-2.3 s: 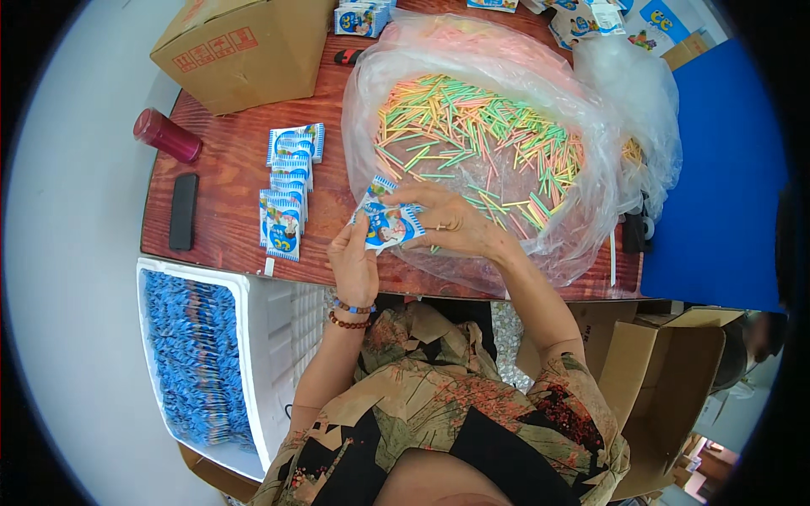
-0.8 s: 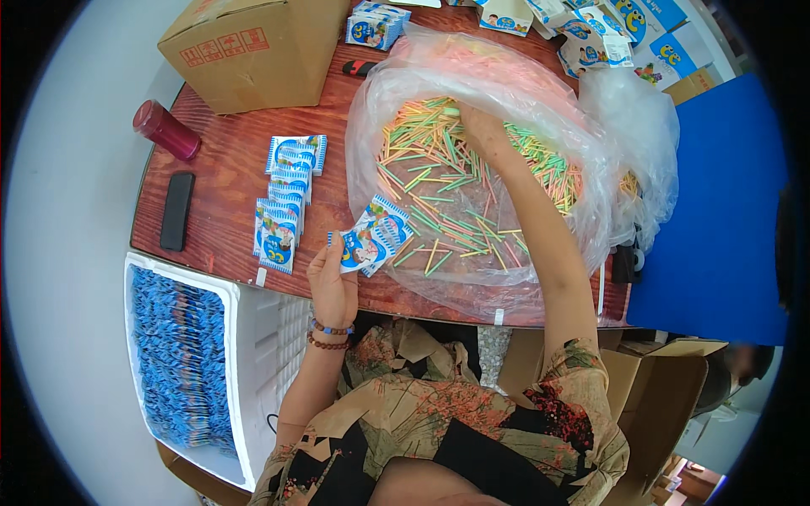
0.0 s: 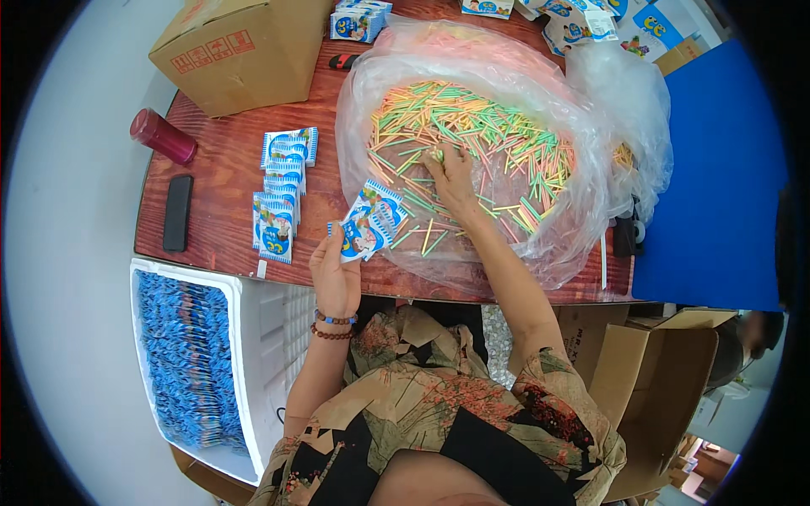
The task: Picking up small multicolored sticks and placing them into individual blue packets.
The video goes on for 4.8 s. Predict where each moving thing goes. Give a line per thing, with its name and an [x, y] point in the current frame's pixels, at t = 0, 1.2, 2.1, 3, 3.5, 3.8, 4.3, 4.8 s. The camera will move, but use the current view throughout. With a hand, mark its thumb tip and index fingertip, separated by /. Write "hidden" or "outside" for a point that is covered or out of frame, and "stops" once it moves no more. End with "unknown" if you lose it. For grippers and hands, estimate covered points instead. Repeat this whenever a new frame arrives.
blue and white packet: [358, 237] [384, 210] [385, 193] [281, 231] hidden hidden hidden hidden
stack of blue packets: [278, 206] [278, 206] [278, 206] [278, 206] [287, 190] [280, 202] [277, 227] [269, 230]
bunch of multicolored sticks: [439, 154] [439, 184] hidden hidden hidden hidden hidden hidden
left hand: [330, 231]/[348, 226] [350, 208]/[368, 202] [358, 195]/[375, 184] [289, 247]/[248, 235] [309, 215]/[250, 204] [305, 217]/[253, 211] [315, 232]/[257, 221] [301, 230]/[252, 219]
right hand: [430, 158]/[431, 155] [445, 175]/[432, 153] [419, 179]/[404, 147] [288, 217]/[290, 212] [296, 142]/[303, 126] [279, 181]/[286, 170] [282, 213]/[280, 200] [275, 254]/[269, 209]

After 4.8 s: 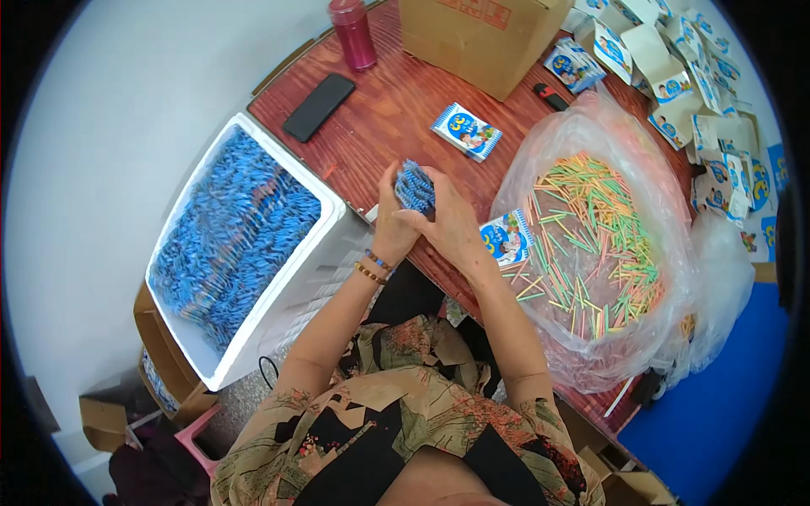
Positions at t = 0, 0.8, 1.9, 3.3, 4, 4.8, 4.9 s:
stack of blue packets: [415, 187] [442, 174] [287, 183] [288, 194] stops
left hand: [437, 207]/[399, 165] [458, 203]/[407, 152] [306, 195]/[284, 178] [307, 207]/[288, 202] [304, 201]/[289, 202] [295, 205]/[282, 208] [293, 207]/[280, 211]
right hand: [407, 212]/[429, 171] [436, 189]/[447, 164] [290, 193]/[299, 169] [310, 204]/[310, 198] [304, 203]/[308, 197] [521, 242]/[532, 235] [521, 228]/[536, 222]

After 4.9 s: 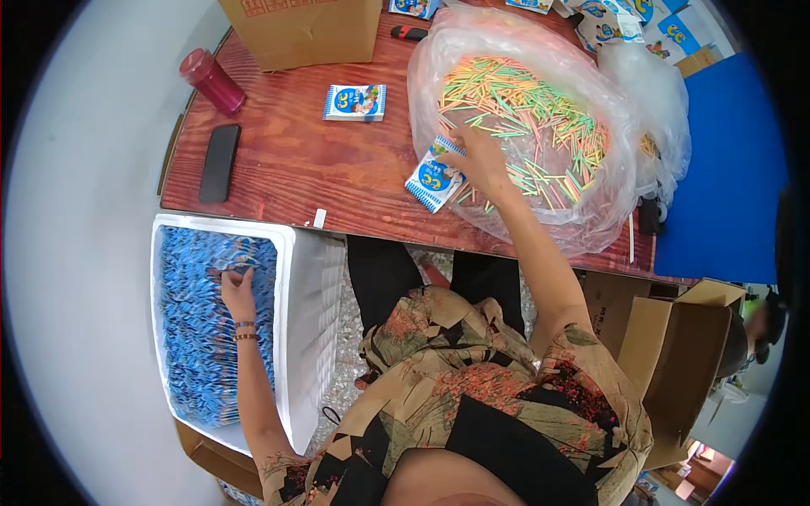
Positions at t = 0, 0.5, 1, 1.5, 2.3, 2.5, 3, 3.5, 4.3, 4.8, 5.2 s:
blue and white packet: [435, 175] [448, 154] [480, 181] [469, 192] [469, 191] [451, 188] [444, 188] [443, 188] [444, 188] [456, 184] [474, 169]
bunch of multicolored sticks: hidden hidden hidden hidden hidden hidden hidden hidden [549, 123] [540, 133] [537, 144]
left hand: [249, 269]/[240, 280] [256, 258]/[249, 253] [466, 172]/[469, 166] [444, 179]/[448, 173] [440, 179]/[448, 174] [426, 179]/[437, 177] [422, 180]/[433, 179] [421, 180]/[434, 179] [421, 183]/[432, 180] [430, 173]/[442, 170] [447, 160]/[457, 156]
right hand: [447, 151]/[456, 139] [467, 147]/[464, 148] [497, 182]/[491, 176] [480, 188]/[480, 193] [497, 206]/[489, 196] [549, 155]/[543, 150] [584, 124]/[578, 109] [581, 121]/[575, 111] [544, 120]/[533, 119] [539, 128]/[529, 123] [546, 137]/[535, 124]

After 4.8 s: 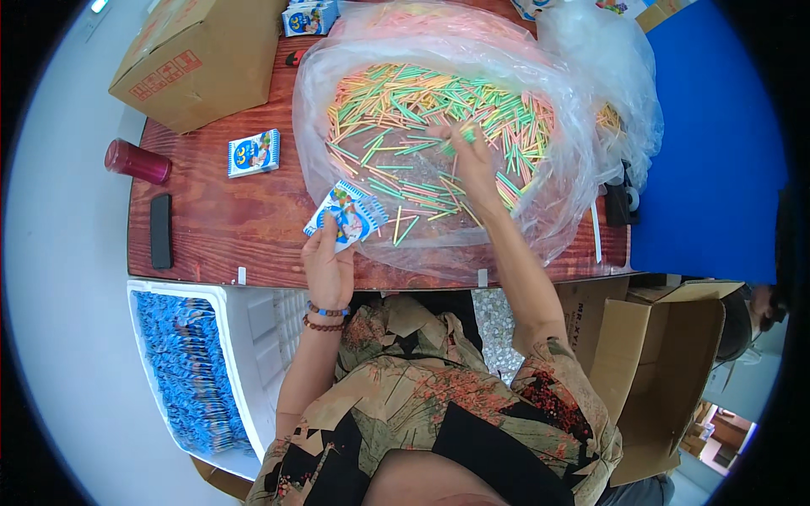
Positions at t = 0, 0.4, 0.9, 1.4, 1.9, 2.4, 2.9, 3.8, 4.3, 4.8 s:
blue and white packet: [356, 224] [371, 205] [358, 207] [336, 194] [276, 200] [258, 173] stops
blue and white packet: [335, 202] [335, 202] [335, 202] [335, 202] [335, 202] [335, 202] [337, 208] [341, 221] [346, 224] [349, 227]
bunch of multicolored sticks: [458, 138] [421, 171] [396, 186] hidden hidden hidden hidden hidden hidden hidden
left hand: [326, 218]/[340, 211] [340, 201]/[352, 193] [333, 202]/[349, 194] [315, 203]/[331, 186] [271, 209]/[275, 194] [271, 219]/[255, 212] [321, 215]/[309, 216] [328, 217]/[329, 215] [323, 217]/[330, 213] [321, 218]/[338, 211]
right hand: [454, 133]/[444, 129] [433, 159]/[414, 147] [388, 184]/[378, 169] [338, 209]/[343, 179] [287, 191]/[288, 188] [275, 146]/[280, 136] [357, 191]/[361, 172] [353, 213]/[352, 213] [356, 211]/[357, 217] [365, 246]/[355, 226]

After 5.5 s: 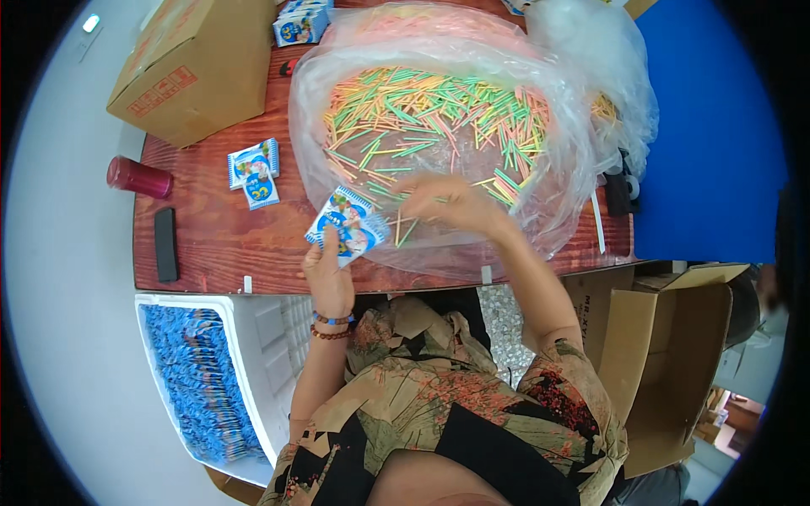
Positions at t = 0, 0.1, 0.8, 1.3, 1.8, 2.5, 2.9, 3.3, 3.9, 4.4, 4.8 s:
blue and white packet: [357, 235] [352, 238] [355, 235] [356, 232] [357, 234] [357, 238] [348, 226] [345, 221] [337, 219] [324, 229] [319, 226]
bunch of multicolored sticks: hidden hidden hidden hidden [526, 98] [461, 139] [444, 149] [385, 182] [347, 197] hidden hidden
left hand: [328, 230]/[341, 221] [324, 230]/[337, 222] [329, 229]/[340, 221] [330, 229]/[341, 220] [332, 228]/[342, 220] [327, 233]/[339, 225] [324, 221]/[340, 210] [317, 221]/[338, 213] [310, 220]/[327, 212] [309, 225]/[325, 218] [295, 227]/[310, 217]
right hand: [416, 212]/[405, 212] [486, 138]/[480, 133] [516, 110]/[506, 97] [518, 103]/[502, 84] [518, 96]/[513, 91] [450, 141]/[448, 138] [457, 132]/[440, 116] [398, 166]/[377, 157] [363, 197]/[352, 172] [442, 154]/[438, 149] [349, 172]/[346, 165]

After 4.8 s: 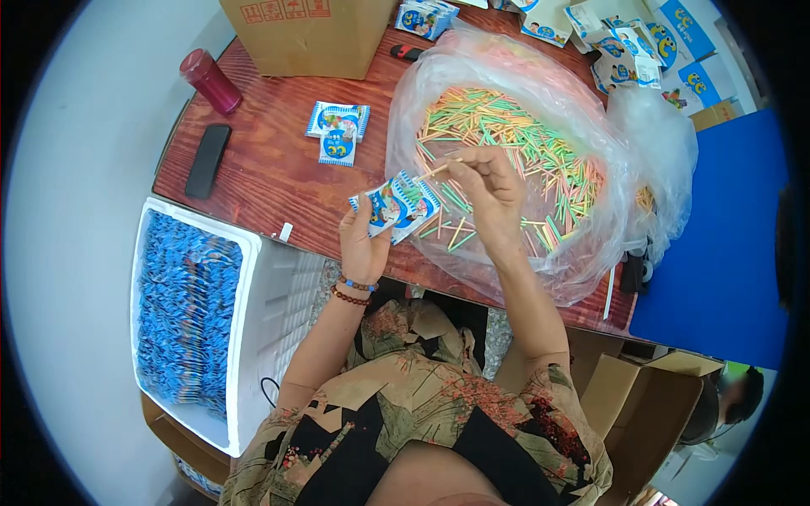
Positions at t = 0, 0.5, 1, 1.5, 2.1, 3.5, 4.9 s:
blue and white packet: [389, 205] [364, 196] [344, 184] [339, 145] stops
blue and white packet: [419, 213] [419, 213] [419, 213] [419, 213] [403, 200] [409, 213] [405, 218]
left hand: [362, 197]/[379, 194] [345, 195]/[365, 183] [287, 200]/[284, 184] [343, 182]/[329, 170] [388, 207]/[375, 200] [379, 202]/[392, 203] [381, 208]/[397, 209]
right hand: [457, 167]/[457, 160] [401, 193]/[397, 182] [367, 184]/[364, 179] [361, 128]/[365, 127] [420, 201]/[428, 176] [457, 216]/[455, 205] [565, 223]/[574, 223]

